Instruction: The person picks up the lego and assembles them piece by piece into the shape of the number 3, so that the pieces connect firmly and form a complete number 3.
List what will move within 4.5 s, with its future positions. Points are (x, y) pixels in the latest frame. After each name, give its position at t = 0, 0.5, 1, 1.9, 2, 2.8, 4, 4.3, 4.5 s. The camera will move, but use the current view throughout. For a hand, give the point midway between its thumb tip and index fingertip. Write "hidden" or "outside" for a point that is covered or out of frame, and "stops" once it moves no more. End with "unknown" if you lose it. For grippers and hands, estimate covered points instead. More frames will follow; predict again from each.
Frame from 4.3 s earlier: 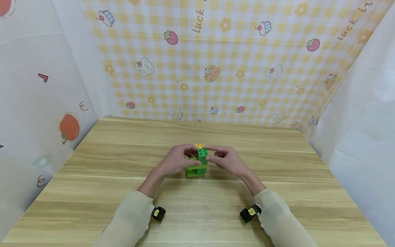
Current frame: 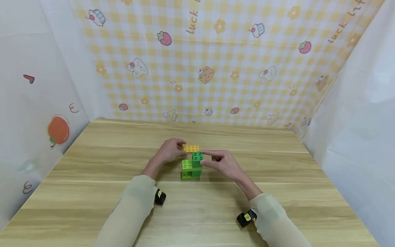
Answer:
left hand: (184, 149) (185, 150) (184, 152) (184, 148) (184, 148) (184, 148) (184, 155) stops

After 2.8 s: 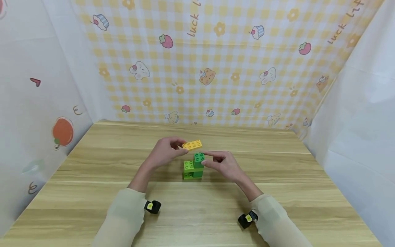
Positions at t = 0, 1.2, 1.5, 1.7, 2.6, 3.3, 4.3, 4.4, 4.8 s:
yellow lego plate: (193, 145) (194, 152) stops
left hand: (185, 148) (186, 155) stops

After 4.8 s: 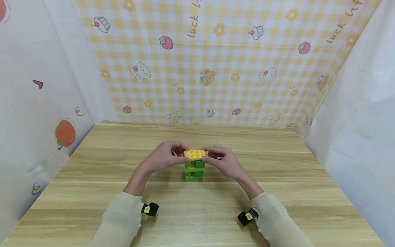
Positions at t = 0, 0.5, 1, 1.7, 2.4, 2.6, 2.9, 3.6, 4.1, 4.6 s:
yellow lego plate: (195, 154) (195, 155) (196, 155) (195, 155) (195, 155) (195, 155) (194, 151) (195, 145) stops
left hand: (187, 158) (187, 158) (187, 159) (187, 158) (184, 168) (184, 167) (184, 165) (184, 160) stops
right hand: (199, 155) (200, 156) (200, 157) (201, 157) (201, 161) (200, 164) (199, 162) stops

